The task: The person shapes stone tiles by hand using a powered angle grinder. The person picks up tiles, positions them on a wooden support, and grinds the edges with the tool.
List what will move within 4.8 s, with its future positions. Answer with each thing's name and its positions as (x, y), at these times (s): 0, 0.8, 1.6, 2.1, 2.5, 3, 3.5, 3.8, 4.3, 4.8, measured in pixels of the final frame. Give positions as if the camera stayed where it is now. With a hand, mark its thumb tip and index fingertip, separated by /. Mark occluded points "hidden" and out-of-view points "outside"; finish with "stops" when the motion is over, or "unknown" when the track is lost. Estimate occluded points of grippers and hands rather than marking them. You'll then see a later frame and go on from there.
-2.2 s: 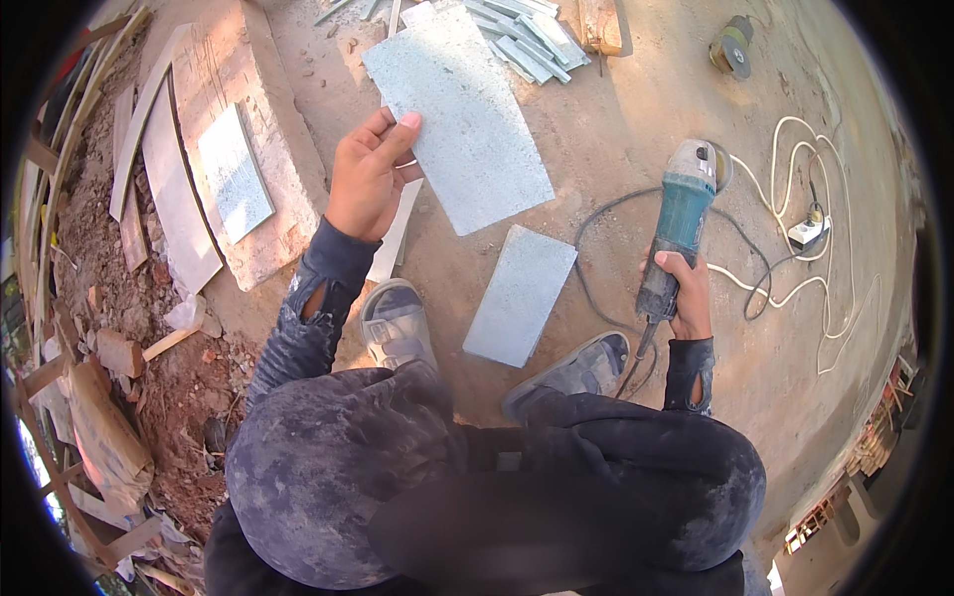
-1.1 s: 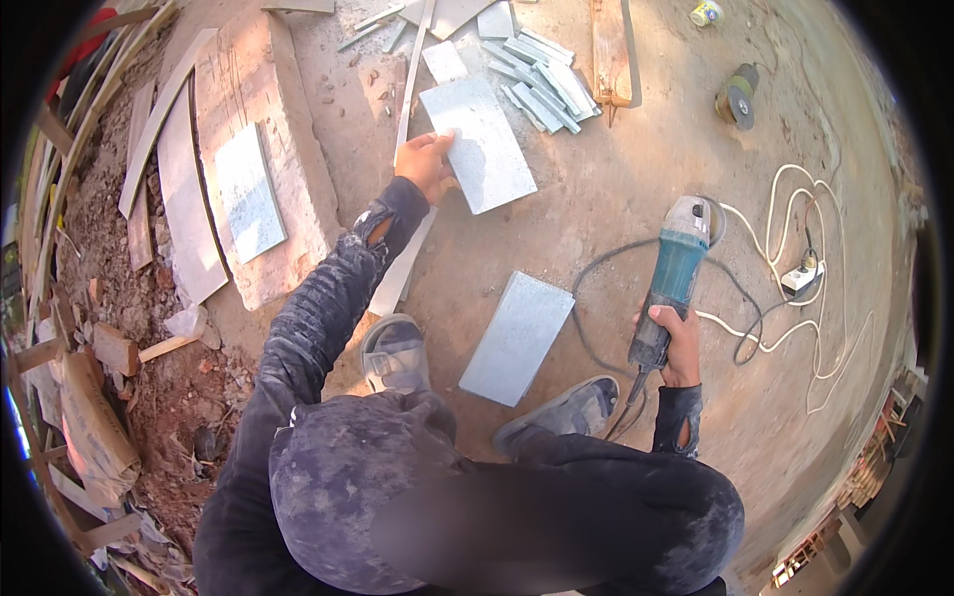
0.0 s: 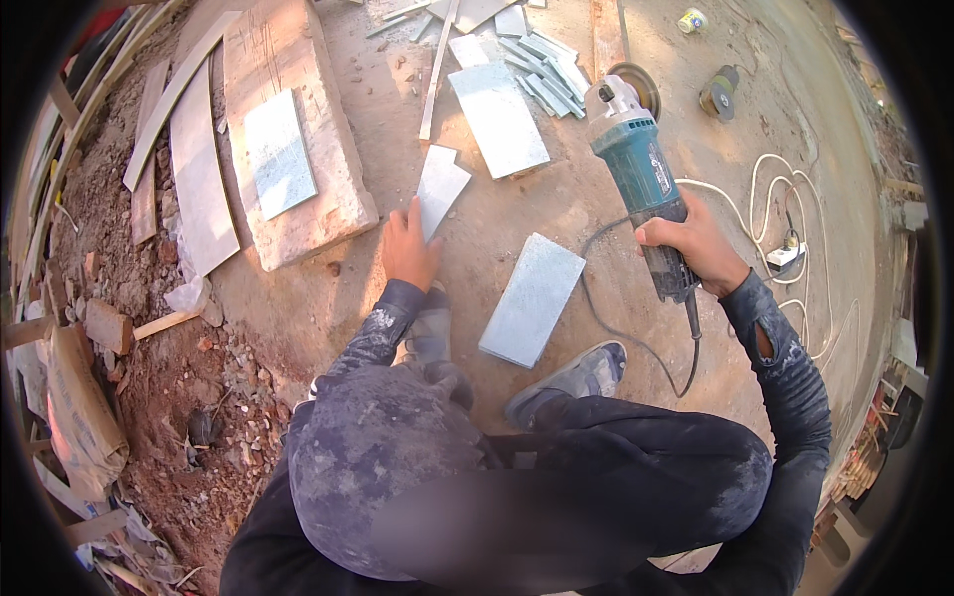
teal angle grinder: (644, 179) (492, 177) (485, 182) (490, 163) (500, 182) (506, 158) (502, 145) (518, 160) (541, 171) (559, 107)
left hand: (433, 241)/(413, 200) (475, 183)/(477, 177) (464, 187)/(468, 182) (473, 185)/(477, 175) (469, 185)/(473, 177) (475, 180)/(478, 174) (472, 180)/(474, 171) (480, 179)/(471, 164) (485, 182)/(466, 154) (492, 159)/(490, 158)
right hand: (644, 233)/(642, 210) (491, 228)/(511, 206) (481, 231)/(505, 214) (491, 207)/(511, 188) (496, 231)/(517, 214) (504, 207)/(521, 190) (492, 190)/(519, 178) (517, 210)/(528, 188) (567, 216)/(563, 188) (582, 159)/(583, 136)

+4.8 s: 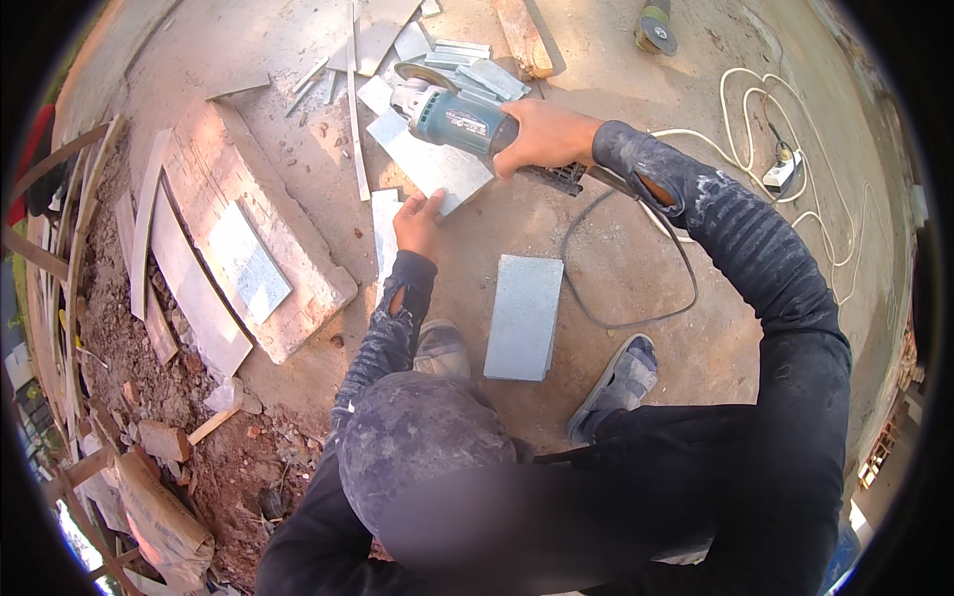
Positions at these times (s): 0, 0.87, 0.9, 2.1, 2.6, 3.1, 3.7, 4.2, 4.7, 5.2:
teal angle grinder: (467, 125) (602, 125) (599, 127) (652, 200) (649, 180) (640, 170) (641, 171) (636, 173) (598, 166) (451, 209)
pale blue-grey stone tile: (429, 159) (241, 263) (237, 269) (245, 267) stops
pale blue-grey stone tile: (523, 317) (523, 317) (523, 317) (525, 320) (495, 319) (431, 305) (454, 220) (429, 153) stops
left hand: (437, 190)/(436, 189) (236, 303)/(236, 298) (233, 305)/(232, 301) (548, 321)/(473, 275) (510, 320)/(449, 269) (357, 278)/(435, 213) (429, 217)/(420, 197) (409, 154)/(399, 142) (409, 160)/(398, 155) (428, 214)/(429, 204)
right hand: (507, 172)/(506, 141) (621, 171)/(610, 149) (619, 174)/(609, 152) (638, 193)/(640, 195) (644, 210)/(640, 198) (648, 210)/(648, 197) (650, 213)/(649, 197) (648, 218)/(646, 198) (612, 216)/(608, 191) (462, 265)/(478, 232)

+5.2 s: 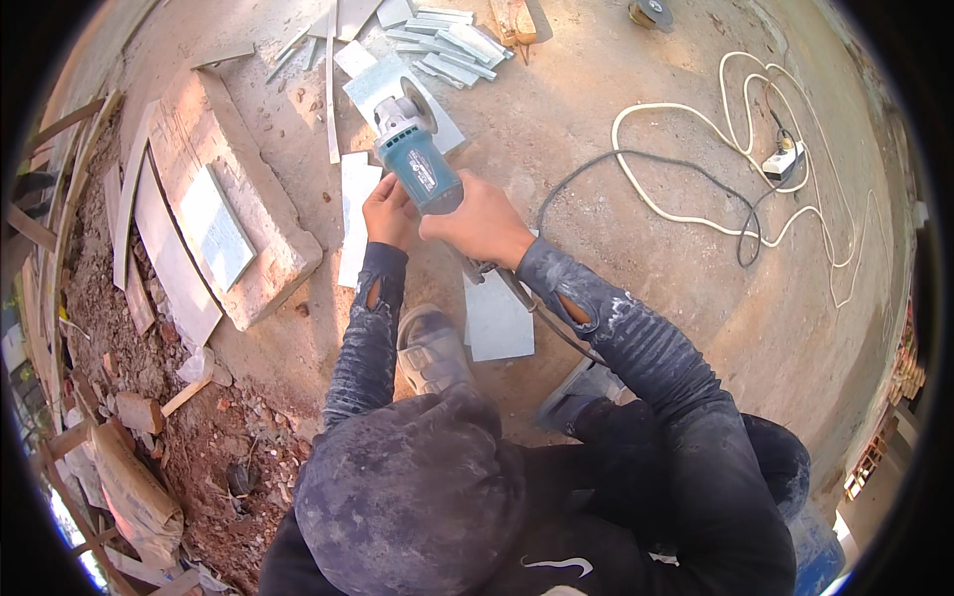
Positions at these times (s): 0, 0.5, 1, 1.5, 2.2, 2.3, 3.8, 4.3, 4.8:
teal angle grinder: (422, 168) (399, 192) (379, 168) (403, 173) (395, 147) (407, 160) (411, 144) (519, 73) (588, 70)
pale blue-grey stone tile: (402, 112) (403, 114) (400, 114) (401, 110) (406, 110) (404, 111) (402, 104) (362, 137) (220, 233)
left hand: (404, 179)/(407, 170) (396, 190)/(399, 180) (391, 192)/(396, 181) (393, 185)/(399, 176) (397, 183)/(402, 173) (396, 182)/(403, 172) (408, 164)/(405, 157) (364, 190)/(362, 178) (225, 271)/(227, 263)
right hand: (429, 226)/(451, 196) (407, 245)/(435, 220) (380, 221)/(412, 194) (418, 229)/(443, 194) (408, 200)/(437, 168) (420, 214)/(444, 183) (451, 183)/(453, 149) (522, 124)/(527, 107) (588, 115)/(594, 113)

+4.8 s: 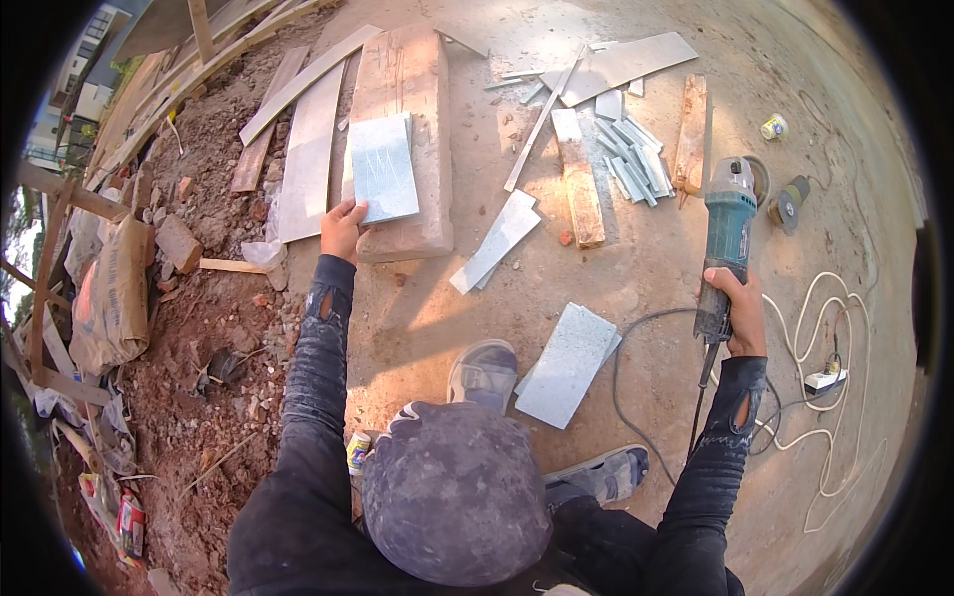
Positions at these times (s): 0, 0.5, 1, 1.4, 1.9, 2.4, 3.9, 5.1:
teal angle grinder: (727, 238) (719, 240) (715, 242) (711, 251) (717, 248) (721, 248) (727, 251) (578, 240)
pale blue-grey stone tile: (566, 367) (566, 367) (571, 364) (561, 364) (555, 324) (520, 251) (582, 190) (583, 188)
left hand: (364, 200)/(366, 196) (357, 198)/(348, 198) (601, 375)/(579, 306) (584, 376)/(566, 306) (575, 333)/(555, 262) (490, 204)/(555, 197) (565, 171)/(563, 169) (553, 244)/(557, 239)
right hand: (713, 270)/(714, 271) (704, 270)/(704, 268) (696, 263)/(696, 260) (692, 268)/(693, 268) (700, 268)/(700, 267) (704, 267)/(704, 269) (708, 277)/(710, 274) (560, 286)/(579, 276)

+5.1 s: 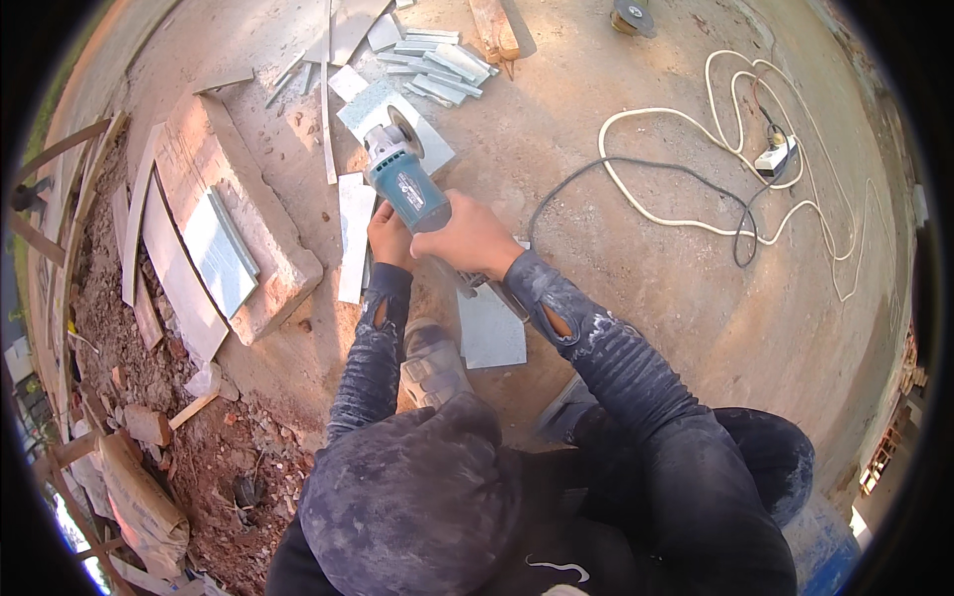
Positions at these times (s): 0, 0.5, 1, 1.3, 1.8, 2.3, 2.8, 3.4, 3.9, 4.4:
teal angle grinder: (410, 189) (391, 217) (370, 186) (366, 169) (401, 200) (382, 155) (405, 186) (422, 171) (446, 160) (406, 144)
left hand: (406, 200)/(408, 192) (389, 204)/(398, 195) (387, 208)/(397, 199) (395, 205)/(398, 195) (402, 206)/(404, 195) (403, 205)/(404, 192) (401, 204)/(403, 191) (402, 202)/(390, 184) (408, 200)/(385, 177) (401, 181)/(398, 174)
right hand: (419, 247)/(439, 219) (405, 269)/(432, 240) (378, 239)/(410, 207) (379, 218)/(409, 182) (414, 258)/(439, 225) (393, 204)/(424, 169) (410, 241)/(438, 215) (442, 220)/(455, 186) (495, 191)/(486, 163) (437, 190)/(439, 163)

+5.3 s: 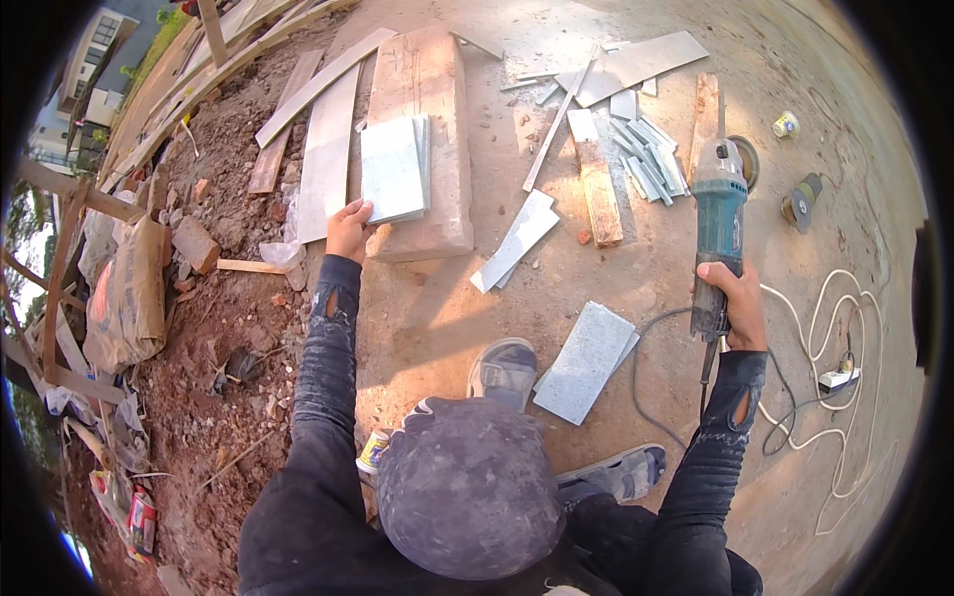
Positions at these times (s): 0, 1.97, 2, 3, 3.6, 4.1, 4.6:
pale blue-grey stone tile: (583, 362) (545, 250) (545, 251) (539, 250) (592, 282) (585, 255) (584, 254)
left hand: (367, 201)/(369, 196) (481, 218)/(557, 204) (479, 214)/(557, 201) (489, 210)/(568, 196) (570, 263)/(584, 249) (562, 248)/(570, 233) (541, 225)/(563, 222)

